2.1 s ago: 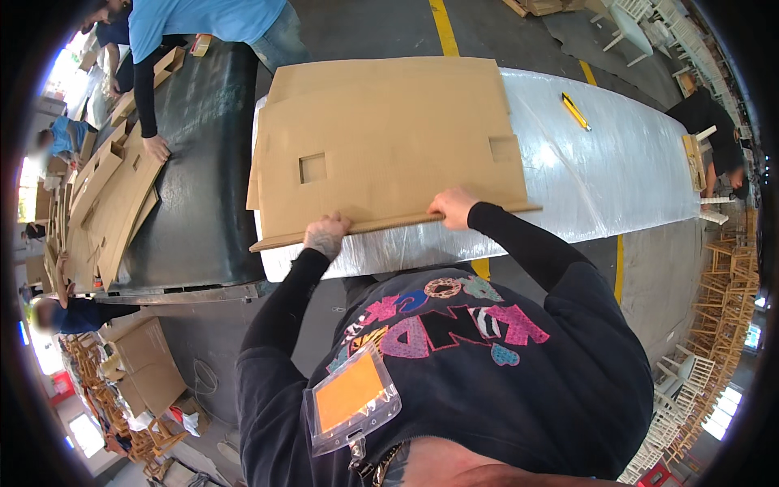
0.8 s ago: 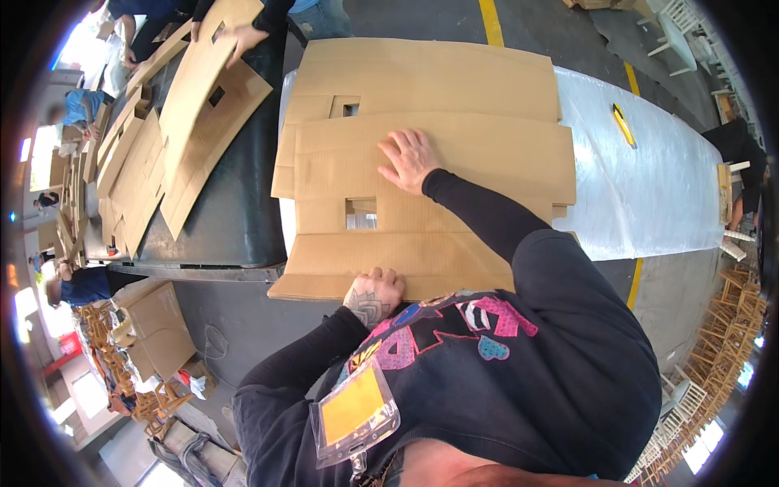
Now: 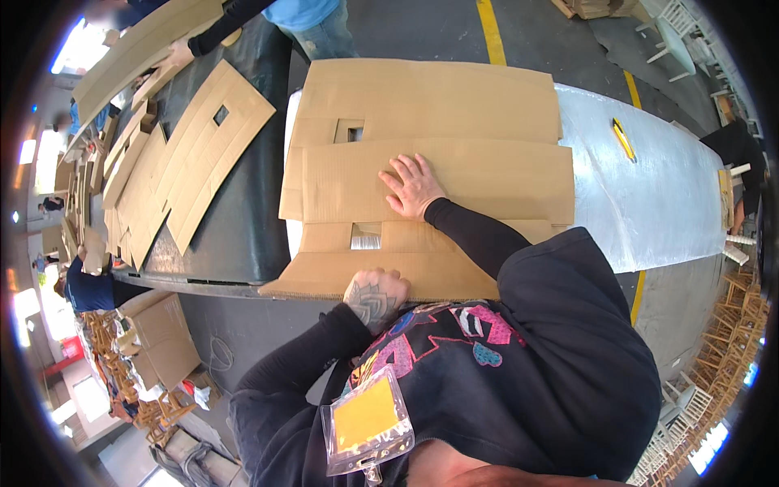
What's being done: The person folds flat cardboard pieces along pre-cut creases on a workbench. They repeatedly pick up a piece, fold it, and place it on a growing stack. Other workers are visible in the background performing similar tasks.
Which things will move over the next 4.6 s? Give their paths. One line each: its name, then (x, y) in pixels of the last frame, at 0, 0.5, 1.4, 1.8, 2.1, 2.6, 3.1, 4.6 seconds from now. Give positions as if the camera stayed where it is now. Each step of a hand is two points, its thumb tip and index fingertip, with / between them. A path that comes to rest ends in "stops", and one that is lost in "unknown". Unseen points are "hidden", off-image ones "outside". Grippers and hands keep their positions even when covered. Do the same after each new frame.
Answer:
die-cut cardboard sheet: (424, 217) (430, 217) (438, 235) (443, 206) (406, 167) (213, 204) (152, 190) (152, 190)
die-cut cardboard sheet: (426, 103) (426, 103) (426, 103) (426, 103) (426, 103) (426, 103) (426, 103) (445, 157)
left hand: (397, 300)/(393, 296) (392, 312)/(400, 296) (394, 170)/(391, 153) (383, 155)/(365, 142) (285, 146)/(268, 153) (167, 297)/(178, 298) (187, 188)/(188, 187) (304, 188)/(308, 201)
right hand: (389, 198)/(382, 173) (455, 171)/(449, 129) (456, 172)/(462, 156) (454, 160)/(459, 137) (415, 107)/(398, 58) (420, 183)/(428, 164) (424, 226)/(438, 190) (549, 216)/(555, 217)

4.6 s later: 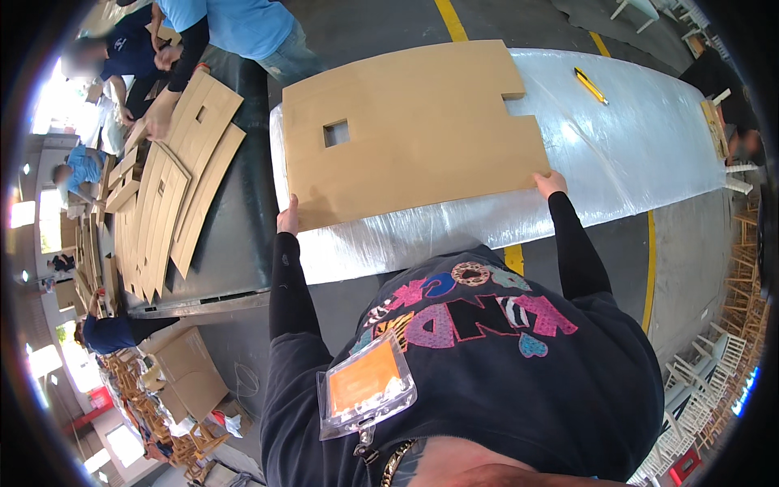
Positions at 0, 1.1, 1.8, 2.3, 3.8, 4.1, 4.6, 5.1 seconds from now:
die-cut cardboard sheet: (414, 131) (415, 135) (405, 133) (414, 139) (420, 138) (421, 147) (416, 145) (414, 179)
left hand: (294, 187)/(301, 201) (300, 194)/(293, 218) (293, 207)/(290, 217) (295, 219)/(298, 229) (368, 215)/(380, 188) (370, 226)/(378, 201) (365, 225)/(381, 218) (402, 260)/(401, 257)
right hand: (531, 171)/(539, 172) (539, 171)/(549, 177) (538, 171)/(546, 169) (478, 214)/(463, 183) (557, 177)/(549, 182) (477, 227)/(474, 177) (473, 201)/(459, 199) (410, 199)/(410, 185)

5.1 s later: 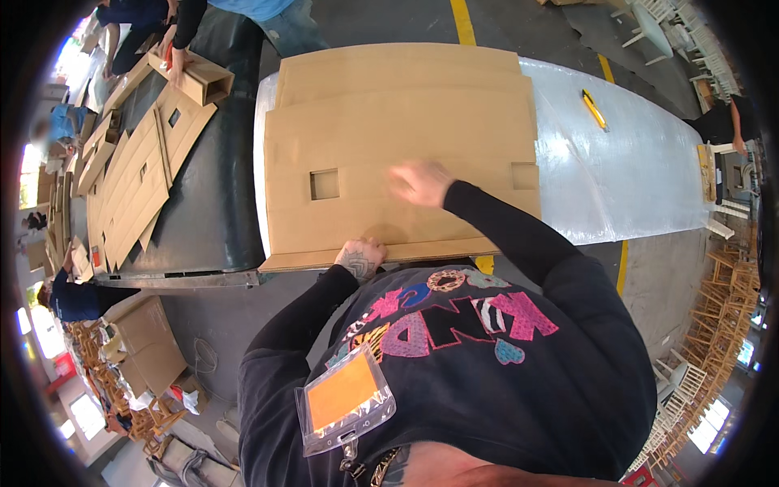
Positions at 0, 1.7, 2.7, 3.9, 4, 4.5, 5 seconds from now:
die-cut cardboard sheet: (402, 177) (400, 177) (421, 195) (365, 159) (361, 125) (161, 179) (107, 193)
left hand: (376, 259)/(374, 256) (399, 263)/(396, 252) (381, 145)/(374, 109) (294, 145)/(253, 121) (204, 159)/(170, 159) (222, 256)/(216, 244) (126, 244)/(128, 236)
right hand: (393, 198)/(395, 182) (364, 186)/(354, 153) (440, 154)/(439, 119) (435, 80)/(447, 72) (449, 37)/(461, 37) (201, 63)/(212, 57) (153, 144)/(147, 123)

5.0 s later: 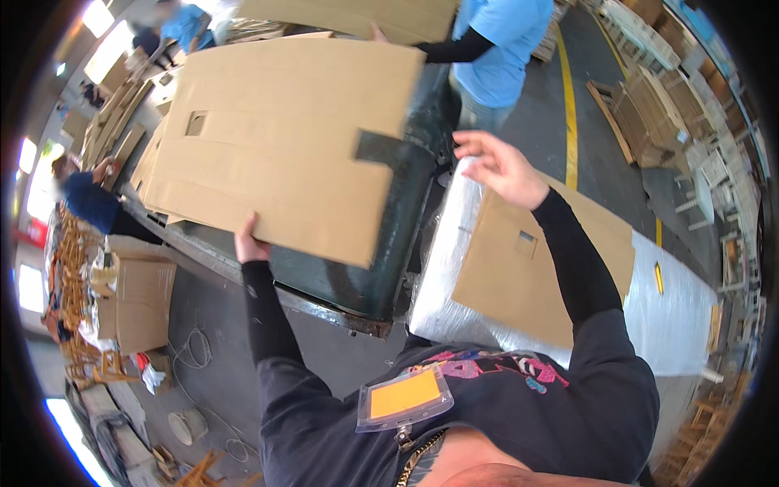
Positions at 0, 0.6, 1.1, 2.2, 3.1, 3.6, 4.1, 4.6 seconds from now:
die-cut cardboard sheet: (280, 140) (302, 163) stops
die-cut cardboard sheet: (542, 262) (542, 262) (547, 260) (554, 254) (553, 269) (550, 279) stops
left hand: (250, 212)/(251, 203) (459, 305)/(469, 270) (460, 261)/(438, 268) (474, 251)/(454, 258) (466, 284)/(441, 279) (454, 297)/(429, 284) (451, 304)/(432, 289) (508, 330)/(528, 315)
right hand: (467, 169)/(458, 138) (545, 354)/(567, 331) (596, 338)/(595, 347) (604, 331)/(607, 333) (612, 345)/(607, 348) (603, 354)/(604, 351) stops

